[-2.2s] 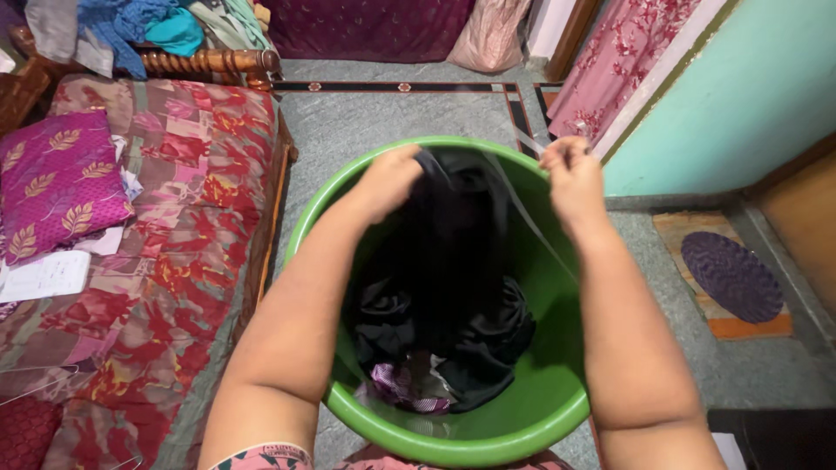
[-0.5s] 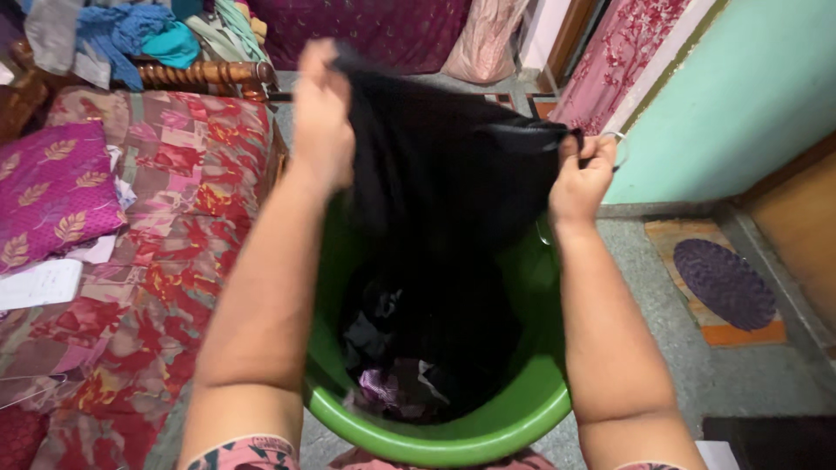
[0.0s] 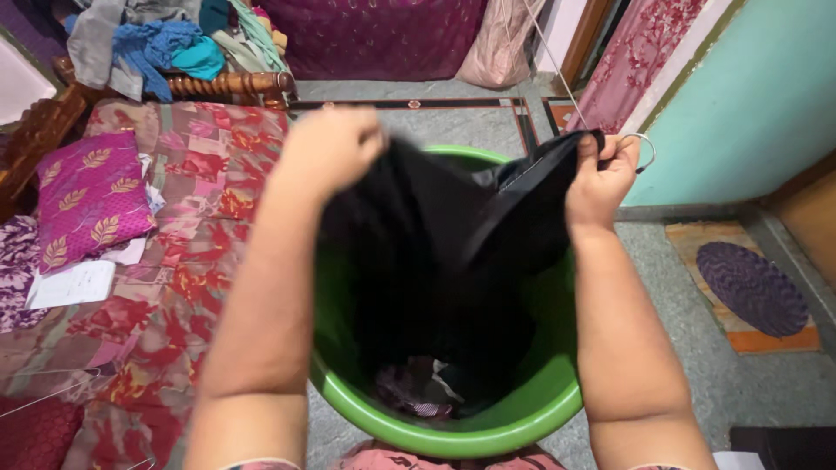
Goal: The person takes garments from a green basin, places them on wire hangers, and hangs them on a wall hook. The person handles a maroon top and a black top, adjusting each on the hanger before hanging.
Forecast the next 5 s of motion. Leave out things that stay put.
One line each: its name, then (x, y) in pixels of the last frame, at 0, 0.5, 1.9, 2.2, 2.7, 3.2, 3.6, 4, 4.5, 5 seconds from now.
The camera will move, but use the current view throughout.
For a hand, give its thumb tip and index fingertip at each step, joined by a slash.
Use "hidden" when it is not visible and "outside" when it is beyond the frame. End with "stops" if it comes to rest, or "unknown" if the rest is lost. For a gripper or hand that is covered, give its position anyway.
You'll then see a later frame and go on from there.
long black top: (444, 235) (484, 259) (416, 279) (410, 280) (408, 282) (410, 280) (424, 285) (400, 253) (416, 263) (438, 237)
wire hanger: (570, 111) (508, 140) (525, 212) (519, 214) (514, 219) (514, 216) (485, 216) (423, 125) (456, 141) (426, 147)
left hand: (378, 144)/(369, 139) (455, 231)/(454, 211) (379, 173)/(370, 171) (389, 177)/(384, 172) (398, 185)/(393, 179) (410, 193)/(403, 186) (446, 197)/(438, 192) (376, 137)/(367, 144) (392, 149)/(388, 154) (361, 147)/(357, 151)
right hand: (579, 136)/(597, 154) (528, 152)/(552, 163) (523, 189)/(525, 189) (521, 180)/(519, 184) (515, 186)/(520, 187) (510, 176)/(514, 178) (475, 186)/(483, 179) (441, 226)/(456, 203) (446, 229)/(447, 208) (548, 162)/(541, 152)

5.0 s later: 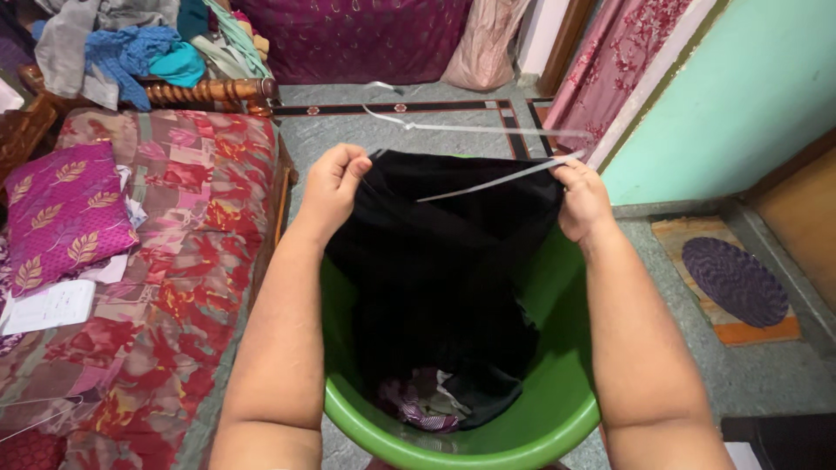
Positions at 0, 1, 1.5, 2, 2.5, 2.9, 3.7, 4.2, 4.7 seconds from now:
long black top: (444, 248) (449, 258) (448, 290) (438, 285) (438, 295) (412, 257) (421, 270) (433, 258) (420, 272)
wire hanger: (431, 159) (446, 177) (461, 214) (442, 203) (436, 202) (389, 171) (419, 196) (450, 172) (445, 203)
left hand: (366, 160)/(362, 164) (400, 169)/(389, 168) (434, 214)/(411, 216) (415, 188)/(398, 194) (427, 204)/(409, 211) (359, 167)/(344, 165) (386, 179)/(371, 166) (357, 175)/(349, 164) (349, 166)/(345, 167)
right hand: (553, 170)/(546, 161) (564, 176)/(565, 163) (556, 212)/(552, 196) (530, 196)/(541, 187) (420, 261)/(428, 247) (452, 226)/(457, 221) (492, 198)/(500, 191) (525, 174)/(535, 168) (477, 216)/(478, 181)

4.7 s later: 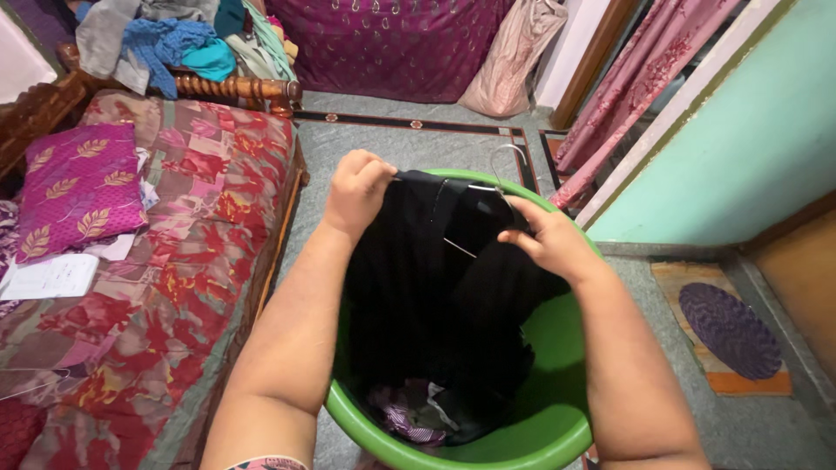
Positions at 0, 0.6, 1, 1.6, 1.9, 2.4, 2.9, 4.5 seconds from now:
long black top: (444, 281) (454, 268) (481, 257) (515, 242) (453, 258) (504, 252) (560, 235) (114, 237)
wire hanger: (477, 218) (495, 176) (521, 204) (556, 239) hidden hidden hidden (176, 225)
left hand: (392, 172)/(389, 172) (394, 204)/(341, 133) (410, 327)/(410, 248) (428, 209)/(433, 196) (433, 208)/(448, 195) (453, 280)/(472, 233) (470, 268)/(477, 257) (83, 335)/(64, 319)
right hand: (506, 235)/(510, 203) (544, 183)/(561, 173) unknown

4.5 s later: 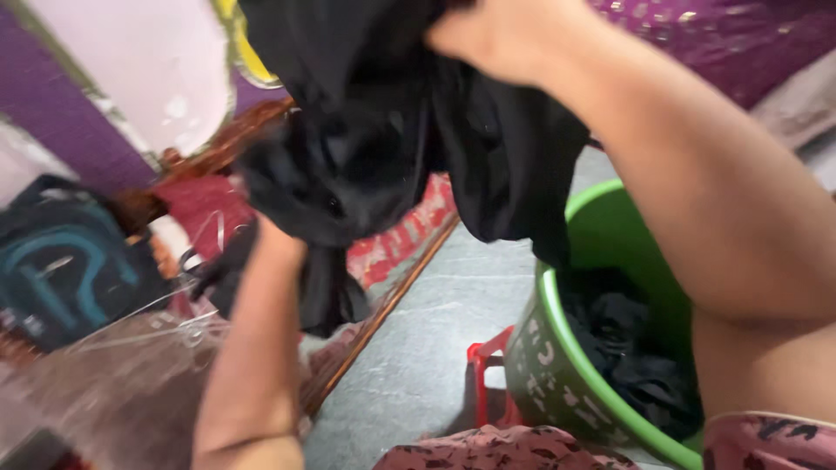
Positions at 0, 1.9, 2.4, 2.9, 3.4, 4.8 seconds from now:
long black top: (392, 144) (351, 199) (364, 202) (327, 212) (289, 236) (414, 290)
wire hanger: (431, 150) hidden hidden (267, 68) (280, 107) (394, 149)
right hand: (435, 59)/(429, 19) (495, 216)/(494, 179) (563, 56)/(555, 44) (397, 102)/(407, 94) (372, 76)/(374, 51) (544, 65)/(522, 60)

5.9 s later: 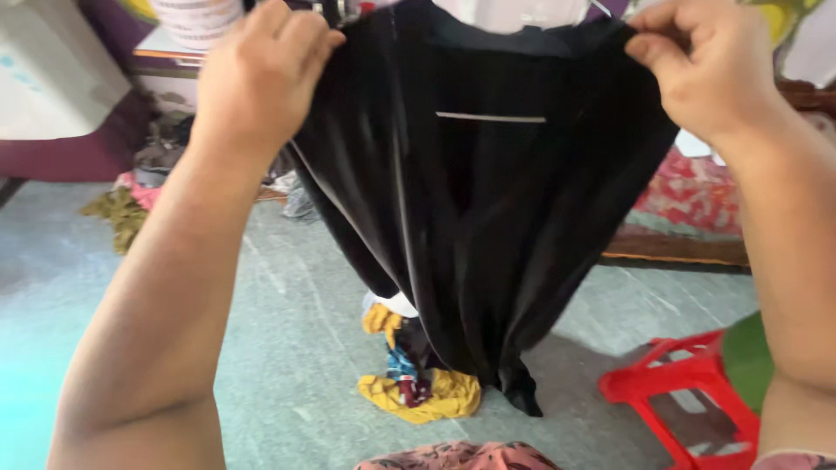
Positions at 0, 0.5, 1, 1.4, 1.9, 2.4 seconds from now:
long black top: (477, 189) (352, 144) (331, 102) (290, 66) (247, 10) outside
wire hanger: (494, 72) (351, 10) outside outside outside outside
left hand: (332, 42)/(313, 43) outside outside outside outside outside

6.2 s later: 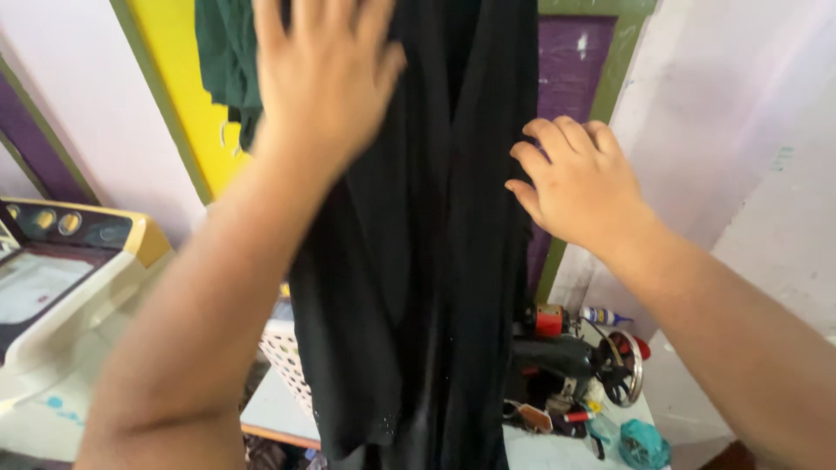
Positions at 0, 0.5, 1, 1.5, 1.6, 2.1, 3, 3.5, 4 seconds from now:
left hand: (401, 96)/(390, 35) (492, 353)/(482, 320) (592, 438)/(588, 401) outside outside unknown
right hand: (515, 185)/(520, 153) (542, 299)/(550, 276) outside outside outside unknown

